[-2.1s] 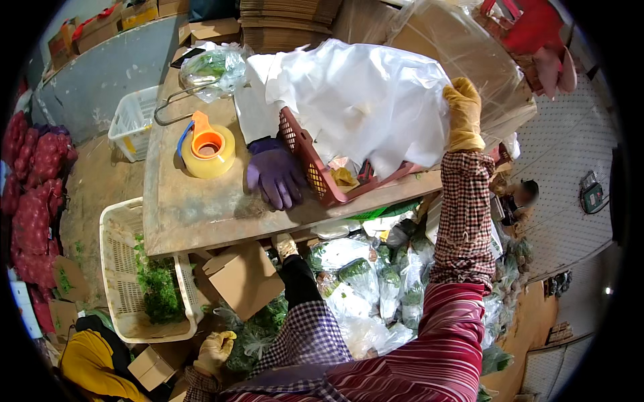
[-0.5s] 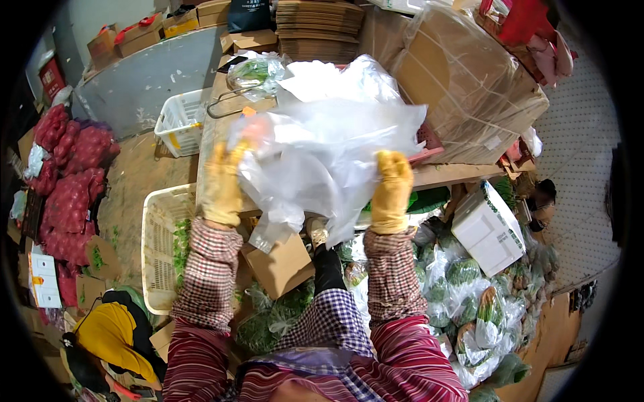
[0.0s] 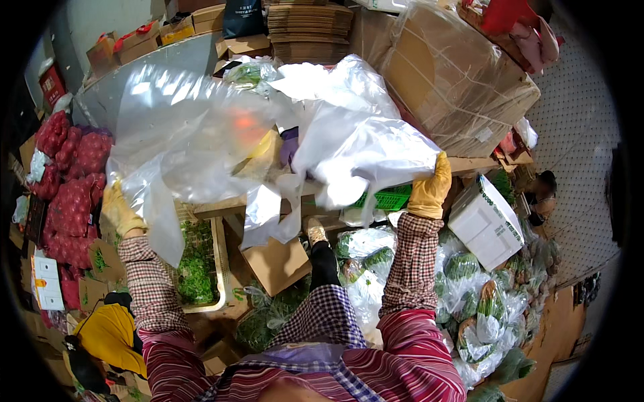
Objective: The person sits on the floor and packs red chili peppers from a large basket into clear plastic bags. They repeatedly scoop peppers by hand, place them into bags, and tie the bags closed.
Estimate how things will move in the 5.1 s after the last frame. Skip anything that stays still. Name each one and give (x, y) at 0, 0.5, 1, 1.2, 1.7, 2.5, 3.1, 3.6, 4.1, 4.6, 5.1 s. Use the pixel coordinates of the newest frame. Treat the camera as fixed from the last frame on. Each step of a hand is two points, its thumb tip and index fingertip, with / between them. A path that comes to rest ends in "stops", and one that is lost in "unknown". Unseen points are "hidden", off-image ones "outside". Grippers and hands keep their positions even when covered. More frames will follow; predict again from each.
clear plastic bag: (191, 141) (265, 221) (142, 173) (130, 221) (155, 275) outside outside hidden hidden hidden hidden
clear plastic bag: (362, 156) (349, 151) (389, 154) (345, 148) (291, 177) hidden hidden hidden hidden hidden hidden
left hand: (119, 183)/(115, 175) (294, 204)/(296, 181) (89, 220)/(89, 214) (82, 223)/(78, 216) (121, 237)/(115, 213) outside outside unknown
right hand: (444, 154)/(437, 148) (308, 189)/(328, 193) (453, 171)/(451, 173) (451, 164)/(446, 161) (321, 139)/(306, 129) (164, 354)/(164, 353) outside unknown

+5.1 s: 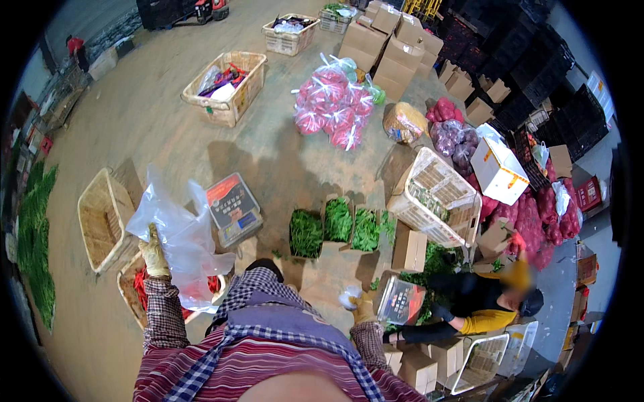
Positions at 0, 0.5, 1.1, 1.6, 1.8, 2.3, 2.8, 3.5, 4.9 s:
clear plastic bag: (181, 236) (253, 159) (216, 120) (190, 91) (184, 77) (140, 112) (162, 187) (208, 192) (176, 220)
clear plastic bag: hidden hidden hidden hidden hidden hidden (197, 208) (289, 159) (289, 159)
clear plastic bag: hidden hidden hidden hidden hidden hidden (246, 182) (278, 110) (278, 110)
small crumpled plastic scrap: (349, 297) (379, 262) (274, 31) (220, 25) hidden hidden hidden hidden hidden
left hand: (152, 225)/(152, 220) (230, 130)/(228, 136) (198, 116)/(197, 124) (169, 105)/(166, 112) (168, 108)/(168, 115) (145, 125)/(140, 132) (186, 153)/(190, 159) (208, 169)/(210, 173) (186, 214)/(187, 223)
right hand: (348, 300)/(353, 290) (355, 264)/(361, 261) (276, 31)/(280, 26) (215, 36)/(212, 31) (192, 55)/(188, 55) (125, 101)/(126, 109) (149, 185)/(149, 183) (210, 182)/(215, 191) (151, 248)/(152, 271)

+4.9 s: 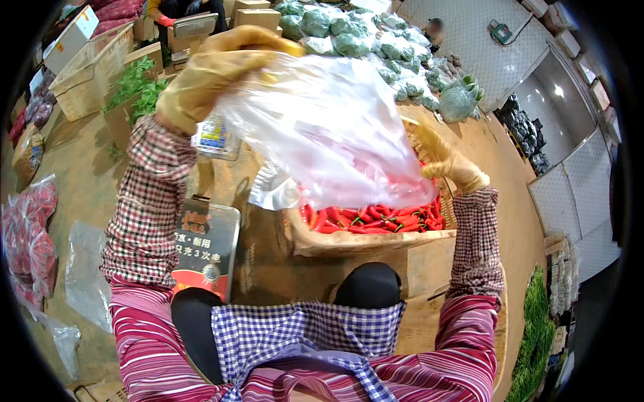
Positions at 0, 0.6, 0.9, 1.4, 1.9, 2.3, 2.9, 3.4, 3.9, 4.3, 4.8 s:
clear plastic bag: (327, 131) (362, 140) (300, 116) (332, 143) (358, 195) (350, 200) (331, 196) (344, 194) (346, 187) (342, 188) (336, 189)
handful of red chili peppers: hidden hidden hidden hidden (443, 165) (445, 126) (353, 189) (353, 189) (353, 189) (353, 189) hidden
handful of red chili peppers: hidden hidden hidden hidden hidden hidden hidden hidden hidden (401, 176) (350, 180)
left hand: (279, 65)/(294, 51) (262, 87)/(264, 73) (232, 50)/(229, 45) (289, 71)/(286, 61) (328, 113)/(333, 109) (312, 120)/(318, 121) (288, 144)/(293, 124) (301, 144)/(307, 136) (297, 130)/(296, 124) (293, 129)/(294, 126) (291, 129)/(293, 126)
right hand: (422, 173)/(426, 122) (429, 124)/(423, 116) (412, 160)/(415, 141) (390, 189)/(384, 168) (434, 160)/(438, 152) (454, 107)/(446, 90) (375, 172)/(369, 170) (471, 158)/(470, 151) (387, 196)/(374, 164) (402, 178)/(398, 165) (373, 192)/(351, 149)

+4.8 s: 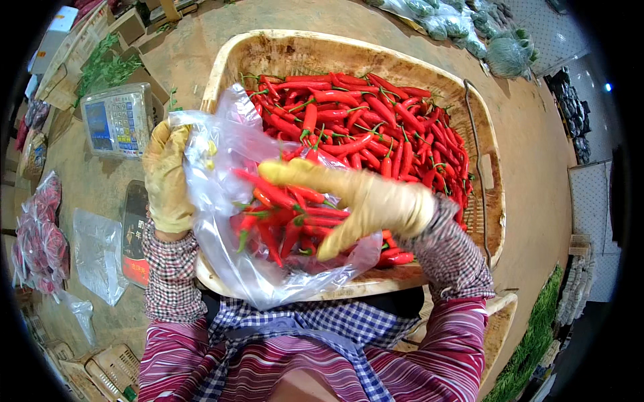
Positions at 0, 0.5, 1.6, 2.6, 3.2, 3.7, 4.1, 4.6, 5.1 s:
clear plastic bag: (267, 211) (273, 192) (280, 185) (311, 230) (302, 231) (302, 226) (277, 232) (255, 231) (294, 206)
handful of red chili peppers: (277, 211) (278, 197) hidden hidden hidden hidden hidden hidden hidden
handful of red chili peppers: hidden hidden hidden hidden hidden (410, 210) (452, 209) (282, 238) hidden
left hand: (186, 128)/(195, 119) (201, 148)/(201, 125) (215, 140)/(219, 126) (283, 145)/(281, 145) (225, 173)/(226, 155) (202, 172)/(204, 152) (164, 165)/(173, 154) (149, 146)/(159, 138) (90, 102)/(99, 57)
right hand: (324, 225)/(292, 145) (324, 110)/(299, 78) (275, 74)/(276, 70) (353, 66)/(333, 29) (429, 237)/(413, 184) (426, 237)/(405, 215) (472, 213)/(478, 197) (341, 256)/(336, 193) (450, 181)/(444, 163)

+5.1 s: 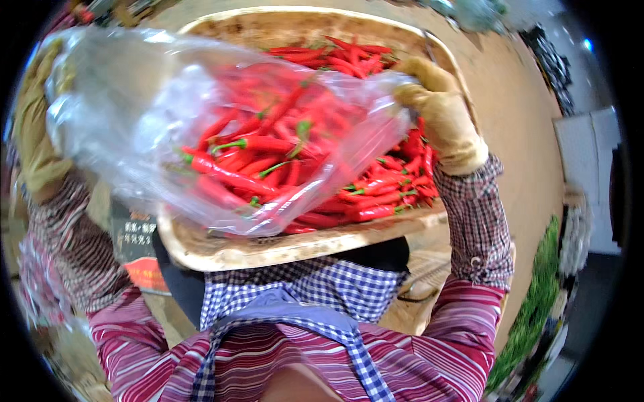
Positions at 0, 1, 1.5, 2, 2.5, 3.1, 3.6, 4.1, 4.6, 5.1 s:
clear plastic bag: (226, 131) (235, 158) (217, 154) (226, 156) (230, 157) (185, 155) (137, 178) (169, 168) (196, 165) (197, 165)
handful of red chili peppers: hidden (439, 131) (254, 148) hidden hidden hidden hidden hidden hidden hidden
handful of red chili peppers: hidden hidden hidden hidden (436, 127) (466, 46) (219, 130) (228, 144) stops
left hand: (65, 91)/(70, 56) (88, 148)/(94, 127) (77, 118)/(92, 94) (76, 189)/(66, 149) (90, 175)/(91, 144) (57, 179)/(77, 131) (30, 169)/(52, 96) (73, 179)/(51, 118) (36, 190)/(38, 169) (37, 187)/(38, 167)
right hand: (392, 97)/(384, 82) (426, 148)/(432, 113) (311, 141)/(306, 83) (408, 155)/(418, 104) (421, 135)/(426, 121) (543, 83)/(524, 30) (239, 144)/(224, 110) (285, 175)/(309, 155) (345, 76)/(356, 46) (357, 108)/(344, 70)

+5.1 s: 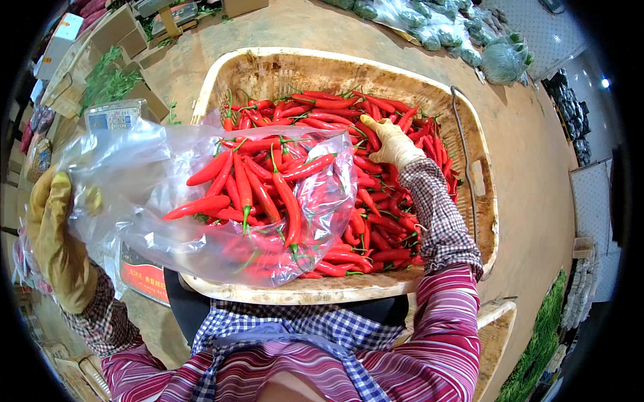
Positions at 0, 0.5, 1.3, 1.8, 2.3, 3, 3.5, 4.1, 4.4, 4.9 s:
clear plastic bag: (216, 201) (217, 195) (213, 186) (258, 140) (277, 103) (286, 127) (260, 146) (201, 156) (226, 160) (261, 141)
handful of red chili peppers: hidden hidden hidden hidden hidden hidden (391, 200) hidden (250, 148) hidden
left hand: (60, 185)/(64, 166) (70, 179)/(78, 148) (69, 131)/(78, 112) unknown
right hand: (374, 159)/(364, 120) (413, 147)/(417, 107) (350, 179)/(358, 182) (477, 109)/(470, 120) (468, 101)/(454, 100) (384, 233)/(386, 169) (390, 228)/(386, 201) unknown

